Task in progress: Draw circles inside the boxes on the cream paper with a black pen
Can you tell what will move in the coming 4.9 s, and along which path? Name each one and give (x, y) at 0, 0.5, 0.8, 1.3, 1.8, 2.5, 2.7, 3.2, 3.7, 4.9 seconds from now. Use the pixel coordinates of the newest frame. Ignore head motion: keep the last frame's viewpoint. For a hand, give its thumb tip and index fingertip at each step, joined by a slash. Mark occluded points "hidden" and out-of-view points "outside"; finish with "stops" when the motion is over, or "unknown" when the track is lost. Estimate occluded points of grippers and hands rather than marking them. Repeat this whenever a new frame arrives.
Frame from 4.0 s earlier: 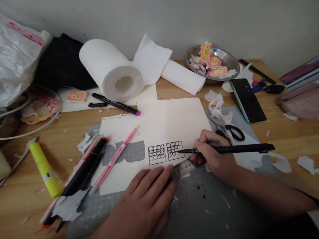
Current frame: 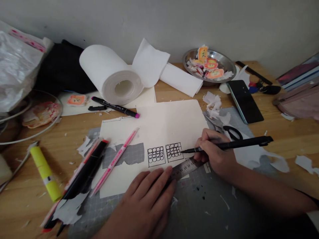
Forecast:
black drawing pen: (227, 145) (227, 142) (226, 143) (226, 146) (226, 146) (226, 146) (226, 146) (226, 146) (219, 165) (218, 161)
steel ruler: (178, 171) (179, 171) (177, 170) (173, 164) (173, 164) (174, 163) (174, 163) (174, 163) (175, 168) (175, 167)
left hand: (171, 205)/(176, 185) (167, 201)/(177, 184) (157, 196)/(170, 183) (156, 188)/(167, 174) (159, 190)/(168, 176) (156, 194)/(169, 176) (156, 195)/(169, 176) (156, 194)/(169, 175) (156, 197)/(171, 180) (156, 195)/(170, 180)
right hand: (198, 143)/(204, 151) (199, 138)/(208, 146) (198, 138)/(207, 147) (197, 140)/(206, 148) (196, 140)/(205, 148) (196, 140)/(205, 151) (197, 140)/(206, 151) (196, 139)/(207, 150) (187, 155)/(196, 164) (185, 152)/(194, 161)

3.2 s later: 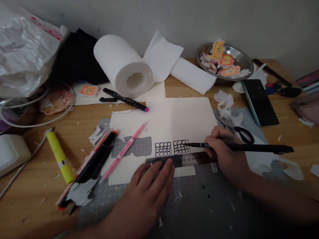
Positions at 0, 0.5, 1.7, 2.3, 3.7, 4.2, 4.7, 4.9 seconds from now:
black drawing pen: (239, 147) (229, 165) (229, 162) (229, 161) (219, 163) stops
right hand: (207, 138)/(218, 150) (195, 153)/(205, 162) (193, 149)/(202, 159) (196, 151)/(206, 160) (189, 153)/(189, 151) (190, 152)/(188, 151) (190, 151)/(189, 152) (190, 152)/(188, 154)

